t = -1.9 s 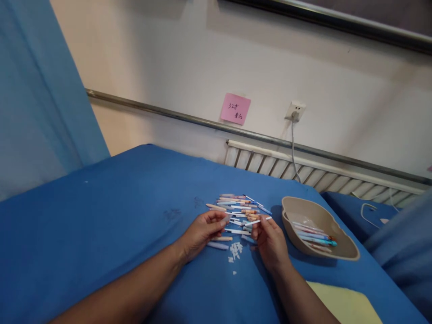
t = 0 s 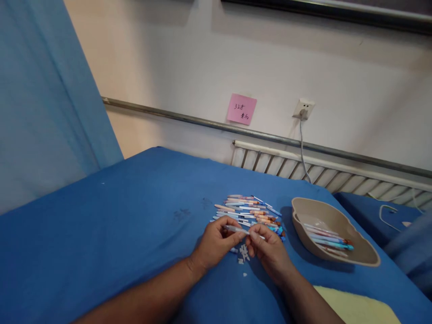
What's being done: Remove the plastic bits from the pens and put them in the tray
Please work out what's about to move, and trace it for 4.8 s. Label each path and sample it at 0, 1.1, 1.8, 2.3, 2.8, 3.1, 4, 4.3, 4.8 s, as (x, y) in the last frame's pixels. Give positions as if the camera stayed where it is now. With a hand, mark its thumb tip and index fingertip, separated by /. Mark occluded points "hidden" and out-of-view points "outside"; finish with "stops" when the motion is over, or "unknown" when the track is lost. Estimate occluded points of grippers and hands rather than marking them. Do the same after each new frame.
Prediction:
white pen refill: (252, 234) (252, 232) (291, 213) (304, 219) (293, 225) (284, 218) (264, 216) (261, 219) (262, 220)
pale gray pen barrel: (233, 229) (236, 227) (245, 229) (283, 279) (266, 266) (256, 253) (228, 220) (220, 218) (221, 219)
left hand: (246, 234)/(240, 231) (245, 231)/(241, 227) (249, 231)/(247, 223) (286, 283)/(291, 278) (263, 268)/(265, 265) (235, 228)/(236, 227) (240, 222)/(236, 226) (239, 221)/(232, 222) (241, 223)/(235, 223)
right hand: (252, 233)/(250, 238) (251, 232)/(248, 238) (301, 206)/(296, 211) (305, 217)/(302, 219) (295, 222)/(286, 224) (280, 213)/(277, 215) (263, 213)/(255, 216) (256, 216)/(253, 219) (256, 218)/(253, 221)

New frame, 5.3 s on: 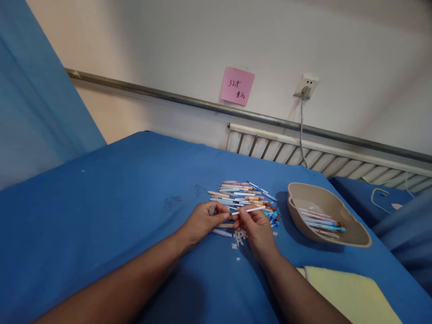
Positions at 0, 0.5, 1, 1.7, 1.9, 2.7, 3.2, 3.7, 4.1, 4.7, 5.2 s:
white pen refill: (248, 211) (249, 212) (258, 206) (251, 210) (251, 208) (242, 218) (239, 220) (231, 203) (216, 191) (219, 193) (227, 206)
pale gray pen barrel: (213, 211) (216, 211) (220, 218) (226, 226) (227, 233) (228, 234) (226, 236) (220, 218) (210, 208) (213, 214) (213, 223)
left hand: (233, 216)/(228, 215) (232, 211)/(226, 210) (230, 210)/(232, 220) (234, 219)/(239, 229) (236, 224)/(241, 235) (236, 224)/(242, 236) (237, 225)/(240, 230) (229, 212)/(229, 212) (217, 199)/(218, 196) (219, 202)/(221, 200) (225, 214)/(226, 215)
right hand: (242, 210)/(240, 213) (240, 211)/(239, 212) (250, 206)/(250, 208) (243, 211)/(242, 214) (242, 213)/(242, 217) (251, 208)/(248, 211) (246, 210)/(245, 217) (266, 199)/(258, 201) (272, 195)/(269, 198) (267, 197)/(261, 202) (251, 204)/(247, 203)

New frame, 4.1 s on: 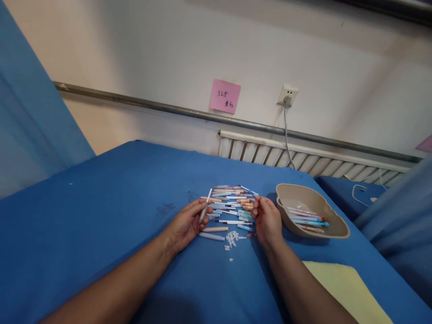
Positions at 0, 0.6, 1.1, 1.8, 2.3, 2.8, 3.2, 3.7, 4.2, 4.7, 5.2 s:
white pen refill: (209, 196) (211, 198) (219, 210) (225, 218) (205, 197) (228, 230) (221, 213) (230, 229) (219, 208) stops
pale gray pen barrel: (203, 213) (206, 219) (206, 227) (213, 226) (194, 211) (213, 237) (208, 227) (214, 239) (207, 222) stops
left hand: (209, 204)/(211, 202) (212, 207)/(213, 205) (217, 218)/(219, 219) (222, 220)/(220, 227) (204, 201)/(205, 206) (226, 232)/(222, 238) (222, 216)/(219, 223) (229, 226)/(227, 237) (217, 211)/(215, 218) (219, 210)/(216, 217) (221, 213)/(218, 219)
right hand: (261, 197)/(258, 200) (256, 200)/(252, 204) (242, 207)/(238, 206) (234, 213)/(231, 218) (244, 203)/(241, 209) (253, 243)/(257, 248) (244, 230)/(247, 236) (233, 221)/(234, 228) (270, 198)/(265, 203) (274, 198)/(271, 206) (273, 226)/(268, 216)

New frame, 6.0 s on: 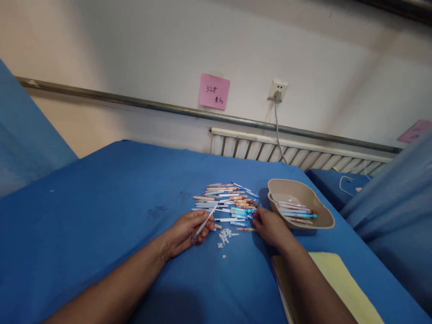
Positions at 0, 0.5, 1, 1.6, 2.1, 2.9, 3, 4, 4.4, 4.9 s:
white pen refill: (213, 212) (209, 209) (210, 208) (222, 224) (216, 215) (225, 225) (225, 225) hidden hidden hidden
pale gray pen barrel: (201, 228) (200, 226) (202, 225) (207, 239) (206, 231) (211, 239) (211, 239) (208, 241) (210, 240) (205, 225)
translucent pink pen top: (246, 229) (246, 229) (245, 223) (237, 217) (227, 224) (245, 212) (244, 213) (234, 230) (236, 228) (232, 228)
left hand: (212, 213)/(212, 220) (210, 212)/(210, 217) (210, 213)/(210, 217) (222, 226)/(218, 233) (217, 219)/(214, 226) (222, 226)/(221, 236) (222, 227)/(221, 236) (218, 225)/(222, 231) (217, 236)/(219, 230) (217, 226)/(210, 222)
right hand: (255, 220)/(255, 219) (256, 220)/(255, 217) (247, 230)/(246, 228) (244, 210)/(244, 210) (226, 227)/(231, 225) (240, 211)/(240, 218) (239, 211)/(239, 219) (224, 237)/(227, 235) (226, 234)/(229, 233) (225, 231)/(229, 231)

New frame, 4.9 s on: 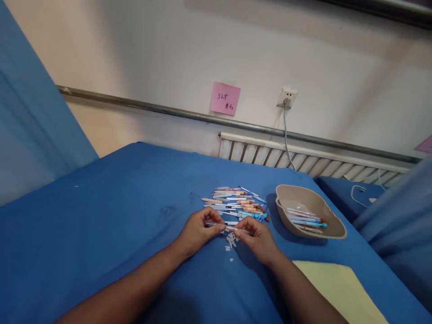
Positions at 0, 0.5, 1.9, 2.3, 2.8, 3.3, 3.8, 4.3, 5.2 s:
pale gray pen barrel: (215, 225) (218, 218) (224, 222) (225, 224) (222, 222) (291, 190) hidden hidden hidden
translucent pink pen top: (239, 230) (239, 227) (246, 223) (249, 220) (244, 226) (306, 198) hidden hidden hidden
left hand: (227, 226)/(219, 223) (222, 214)/(220, 220) (228, 225)/(223, 222) (228, 222)/(224, 226) (230, 228)/(224, 222) (229, 221)/(226, 213) (227, 221)/(224, 217) (217, 211)/(215, 208) (214, 230)/(216, 230)
right hand: (234, 232)/(237, 233) (236, 228)/(237, 230) (237, 226)/(239, 222) (241, 224)/(244, 222) (239, 228)/(239, 226) (300, 200)/(296, 199) (300, 205)/(299, 206) (245, 206)/(244, 206) (244, 226)/(243, 227)

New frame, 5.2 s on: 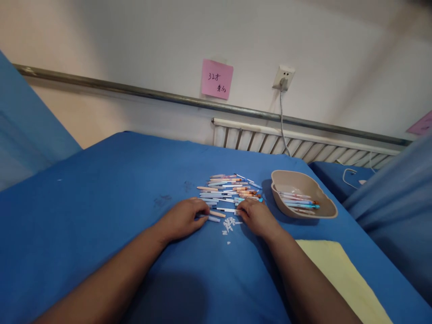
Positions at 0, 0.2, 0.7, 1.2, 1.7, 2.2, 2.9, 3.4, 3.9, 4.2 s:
light blue pen barrel: (213, 219) (213, 219) (213, 224) (209, 206) (210, 204) (212, 203) (210, 211) (223, 221) (222, 222) (224, 216)
white pen refill: (227, 210) (227, 210) (230, 209) (230, 209) (237, 197) (234, 201) (227, 214) (231, 211) (229, 215) (233, 207)
left hand: (208, 218)/(211, 217) (208, 223)/(212, 220) (210, 224)/(211, 224) (213, 208)/(211, 212) (210, 204)/(209, 208) (212, 206)/(211, 206) (218, 213)/(213, 211) (229, 229)/(229, 230) (228, 227)/(227, 230) (225, 221)/(225, 227)
right hand: (239, 212)/(238, 213) (238, 215)/(239, 214) (248, 215)/(245, 217) (244, 214)/(241, 214) (250, 193)/(250, 200) (245, 196)/(245, 201) (229, 211)/(227, 212) (231, 210)/(231, 214) (224, 217)/(227, 220) (234, 202)/(236, 209)

